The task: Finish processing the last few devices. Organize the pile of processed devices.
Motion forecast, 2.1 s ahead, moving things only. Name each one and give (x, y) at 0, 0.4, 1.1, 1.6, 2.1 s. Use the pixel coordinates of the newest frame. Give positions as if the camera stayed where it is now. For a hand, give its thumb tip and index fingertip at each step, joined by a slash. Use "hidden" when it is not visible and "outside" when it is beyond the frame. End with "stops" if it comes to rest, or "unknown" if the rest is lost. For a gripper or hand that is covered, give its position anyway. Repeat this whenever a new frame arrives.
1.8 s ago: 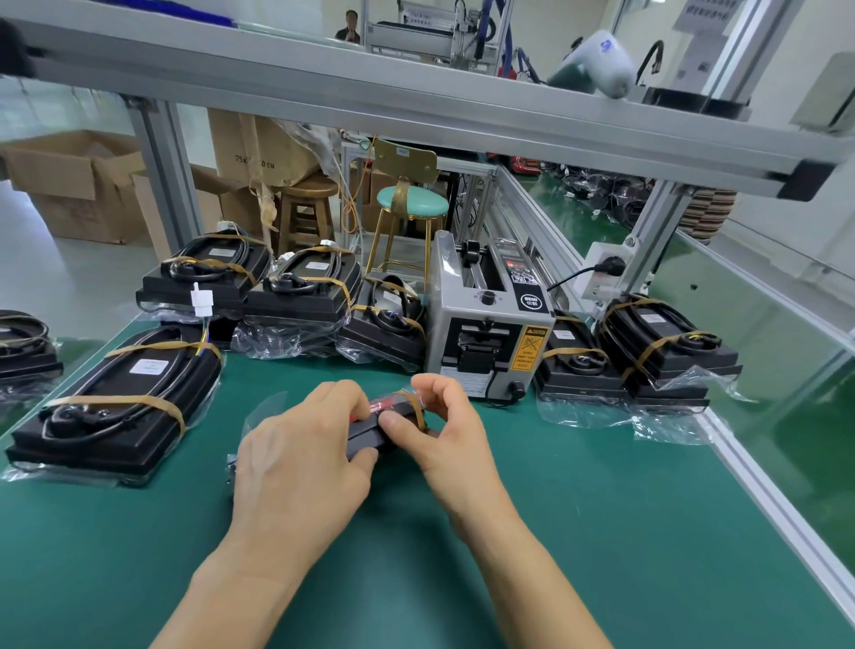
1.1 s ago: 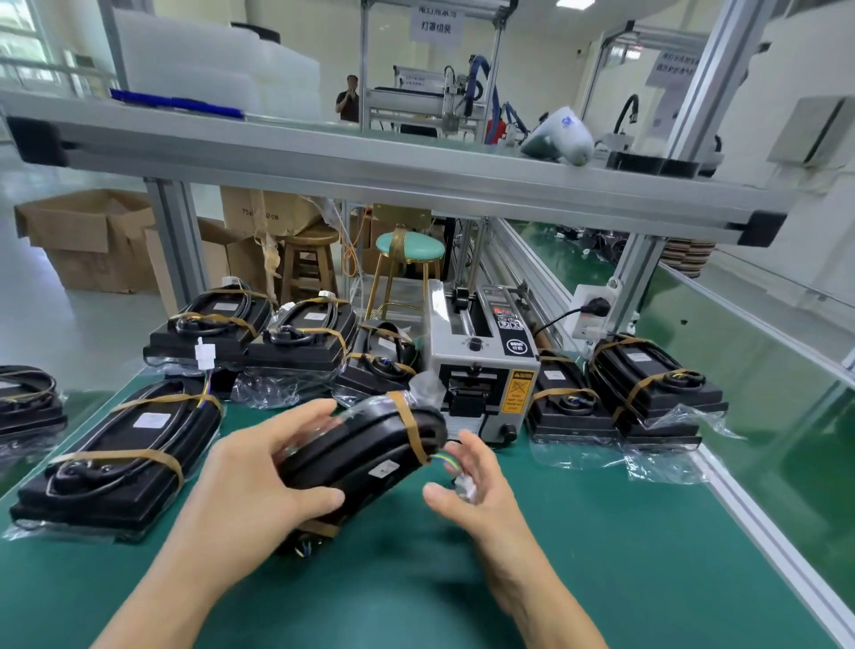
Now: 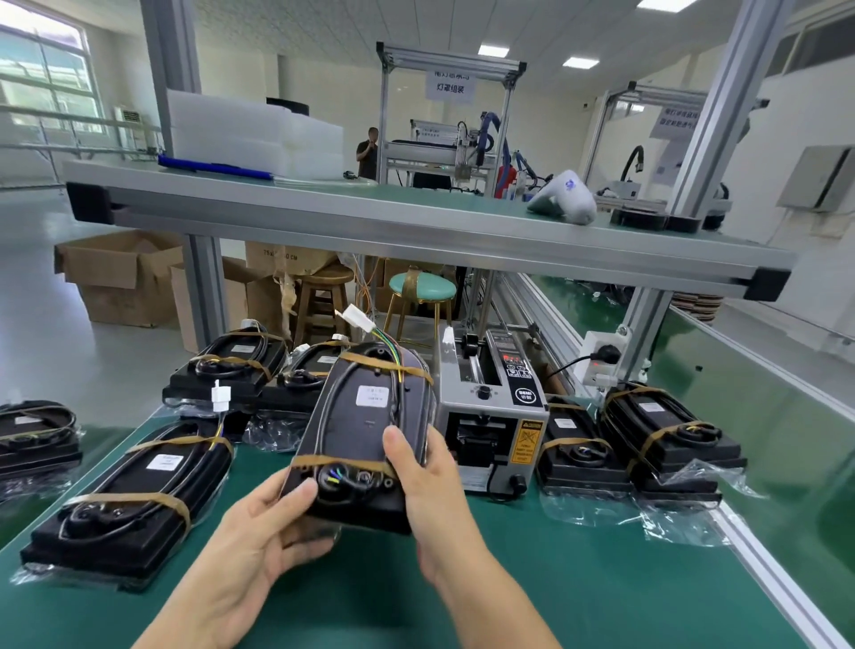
black device with banded cable: (367, 435) (377, 361) (395, 384) stops
left hand: (311, 498)/(333, 475) (352, 378)/(352, 374) (378, 368)/(352, 368) (368, 374)/(359, 381) (366, 423)/(350, 394)
right hand: (378, 427)/(401, 413) (424, 448)/(452, 408) (634, 412)/(685, 386) (683, 421)/(700, 448) (690, 431)/(698, 441)

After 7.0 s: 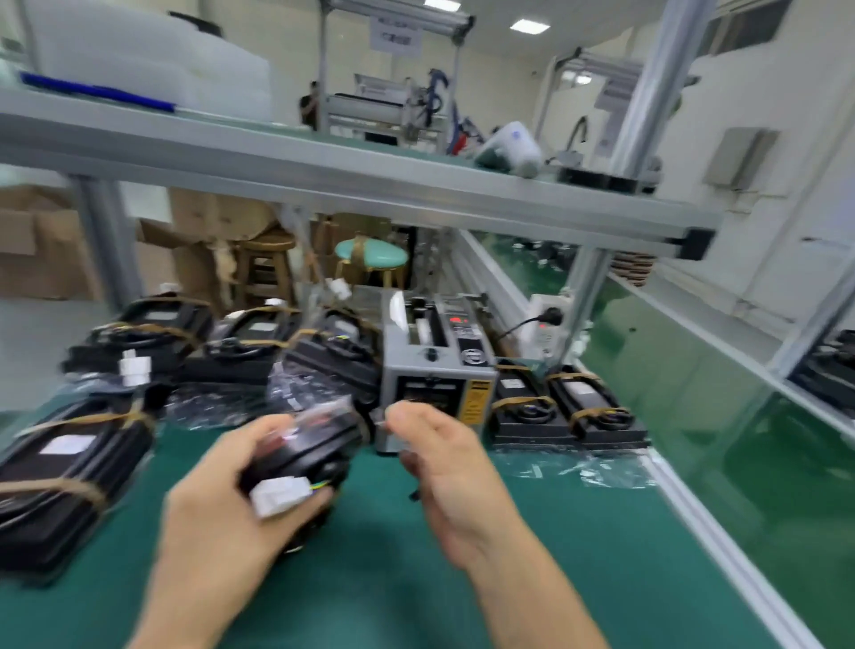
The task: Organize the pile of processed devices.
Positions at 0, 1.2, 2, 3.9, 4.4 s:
black device with banded cable: (305, 458) (307, 473) (311, 477) (297, 473) (266, 485)
left hand: (345, 512)/(301, 424) (341, 500)/(312, 440) (345, 505)/(319, 443) unknown
right hand: (377, 417)/(371, 425) (341, 443)/(337, 463) (348, 452)/(347, 476) (314, 461)/(331, 422) (305, 508)/(311, 407)

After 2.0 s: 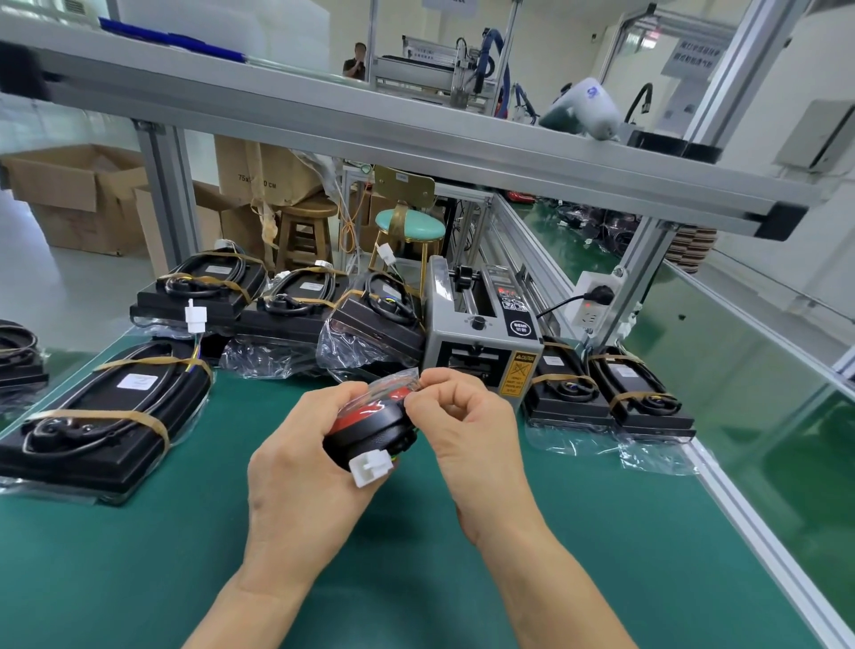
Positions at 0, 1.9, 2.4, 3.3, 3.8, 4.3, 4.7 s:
black device with banded cable: (370, 426) (357, 420) (327, 430) (365, 443) (371, 452) (363, 471) (370, 471)
right hand: (404, 406)/(406, 427) (374, 410)/(389, 376) (360, 454)/(368, 361) (490, 407)/(481, 392) (476, 357)/(477, 367) (378, 437)/(377, 454) (384, 457)/(379, 467)

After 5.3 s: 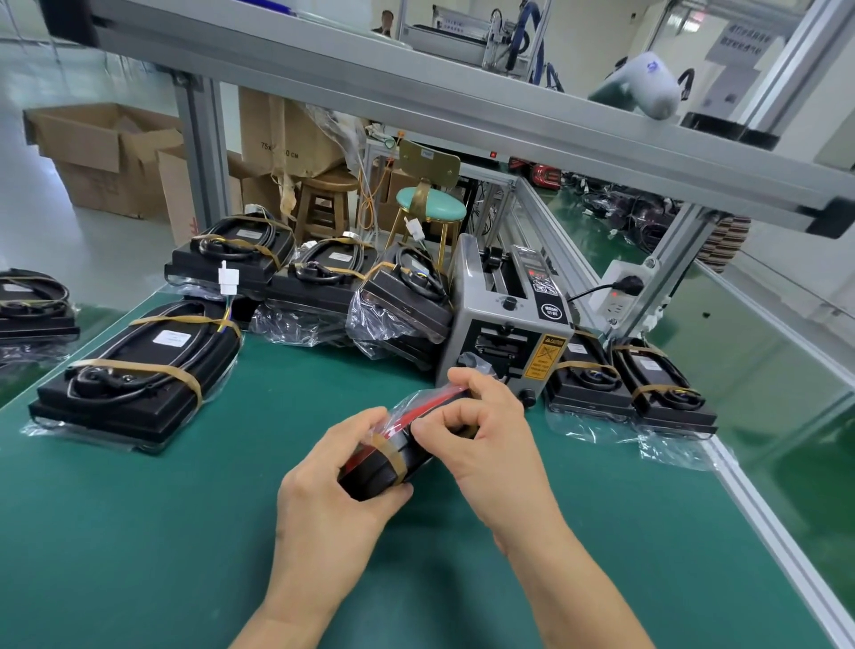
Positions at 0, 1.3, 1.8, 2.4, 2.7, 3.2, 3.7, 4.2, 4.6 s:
black device with banded cable: (401, 442) (423, 437) (415, 433) (403, 433) (405, 432) stops
left hand: (410, 497)/(398, 419) (438, 485)/(484, 389) (421, 488)/(452, 407) (431, 468)/(440, 397) (434, 465)/(445, 390) (431, 463)/(436, 399) (431, 463)/(436, 400) (434, 465)/(443, 396) (432, 466)/(436, 398)
right hand: (415, 428)/(417, 438) (446, 396)/(440, 394) (484, 389)/(482, 393) (508, 351)/(503, 352) (503, 339)/(509, 342) (457, 401)/(466, 426) (450, 406)/(458, 433) (451, 406)/(456, 431) (452, 411)/(451, 423)

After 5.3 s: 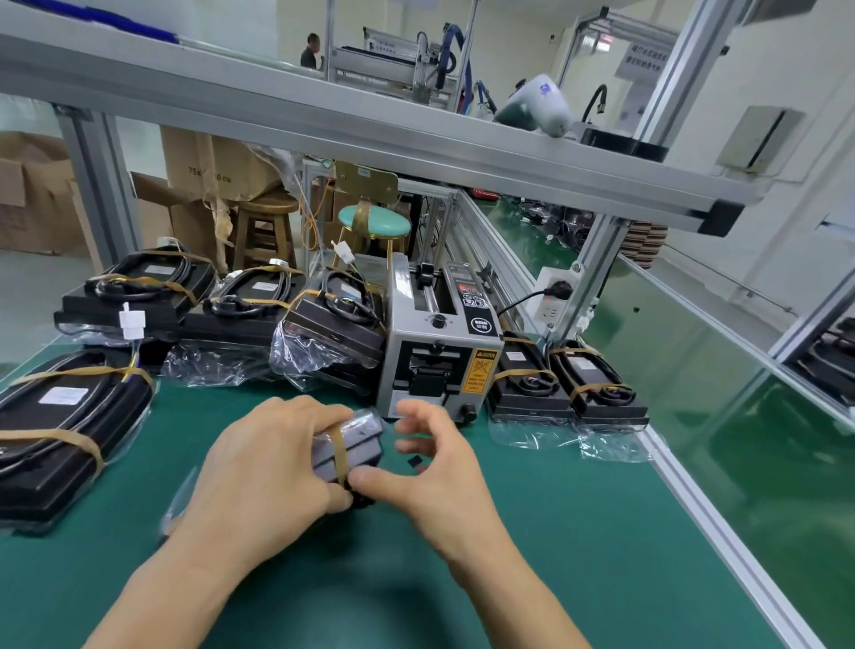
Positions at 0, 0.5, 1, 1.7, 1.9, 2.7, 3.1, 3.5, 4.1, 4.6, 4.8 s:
black device with banded cable: (327, 458) (316, 408) (305, 440) (320, 432) (317, 430) (299, 425) (300, 425) (272, 434) (291, 468) (288, 455) (295, 455)
left hand: (356, 505)/(365, 420) (310, 475)/(321, 341) (307, 511)/(319, 376) (355, 481)/(327, 396) (345, 472)/(326, 393) (336, 456)/(307, 383) (336, 459)/(309, 384) (304, 468)/(261, 390) (248, 519)/(254, 409) (257, 514)/(241, 433) (274, 517)/(252, 438)
right hand: (357, 475)/(390, 406) (353, 445)/(349, 360) (320, 373)/(319, 374) (440, 361)/(441, 365) (436, 361)/(440, 367) (328, 400)/(323, 410) (336, 401)/(345, 374) (285, 417)/(332, 349) (325, 482)/(304, 412) (430, 402)/(426, 380) (448, 376)/(437, 379)

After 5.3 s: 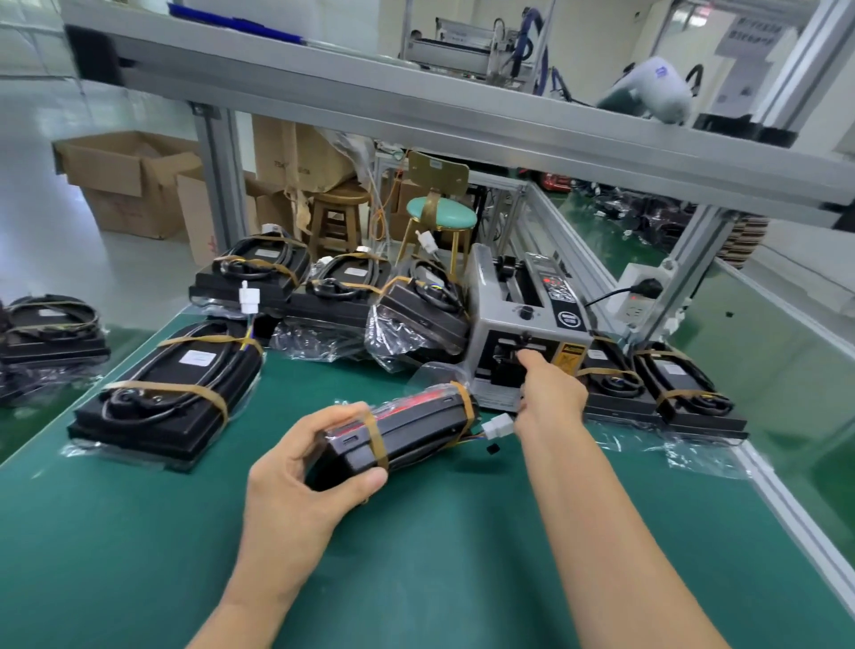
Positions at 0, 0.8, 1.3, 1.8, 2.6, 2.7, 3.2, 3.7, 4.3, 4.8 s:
left hand: (390, 487)/(369, 416) (411, 479)/(386, 419) (407, 497)/(371, 420) (399, 461)/(401, 398) (403, 456)/(407, 402) (404, 454)/(407, 401) (402, 477)/(401, 417) stops
right hand: (503, 348)/(511, 358) (371, 447)/(372, 452) (367, 438)/(408, 391) (442, 403)/(430, 396) (521, 350)/(524, 353) (503, 348)/(498, 354) (422, 401)/(418, 411) (415, 405)/(409, 412) (446, 408)/(461, 378) (429, 382)/(431, 405)

